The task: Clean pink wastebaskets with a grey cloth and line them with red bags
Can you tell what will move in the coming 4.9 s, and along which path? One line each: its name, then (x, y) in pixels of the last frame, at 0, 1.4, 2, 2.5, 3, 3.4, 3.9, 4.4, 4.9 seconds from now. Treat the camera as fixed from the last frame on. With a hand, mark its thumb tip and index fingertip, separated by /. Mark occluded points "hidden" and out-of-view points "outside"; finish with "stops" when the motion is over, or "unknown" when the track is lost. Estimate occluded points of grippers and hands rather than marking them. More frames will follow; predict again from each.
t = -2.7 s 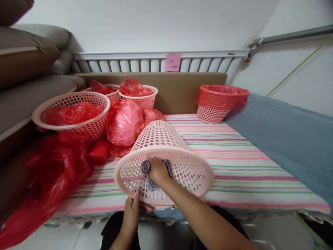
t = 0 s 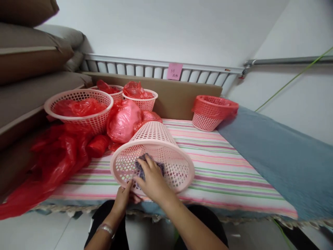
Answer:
pink plastic wastebasket: (152, 158) (153, 158) (159, 162) (156, 161) (153, 161) (155, 160) (155, 160) (151, 160) (155, 162)
grey cloth: (148, 169) (152, 178) (150, 166) (149, 165) (148, 184) (148, 173) (148, 162) (145, 193) (150, 165)
left hand: (134, 179)/(138, 187) (135, 183)/(135, 187) (141, 187)/(142, 193) (141, 185)/(143, 191) (133, 183)/(134, 184) (134, 183)/(135, 185) (135, 183)/(137, 186) (131, 181)/(130, 179) (136, 184)/(134, 180)
right hand: (135, 178)/(137, 159) (149, 178)/(144, 169) (145, 158)/(143, 150) (144, 160)/(143, 151) (145, 183)/(141, 175) (144, 168)/(141, 160) (141, 150)/(141, 143) (143, 189)/(138, 182) (145, 151)/(146, 143)

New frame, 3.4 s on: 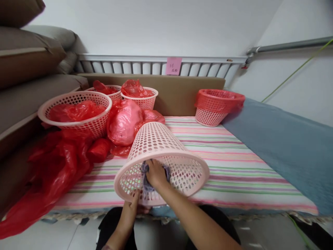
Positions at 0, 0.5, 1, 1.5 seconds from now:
grey cloth: (153, 176) (152, 164) (153, 198) (155, 167)
left hand: (140, 188)/(141, 190) (141, 188)/(143, 191) (137, 188)/(135, 184) (142, 190)/(139, 184)
right hand: (149, 171)/(146, 163) (144, 152)/(143, 145) (150, 195)/(144, 187) (149, 153)/(149, 145)

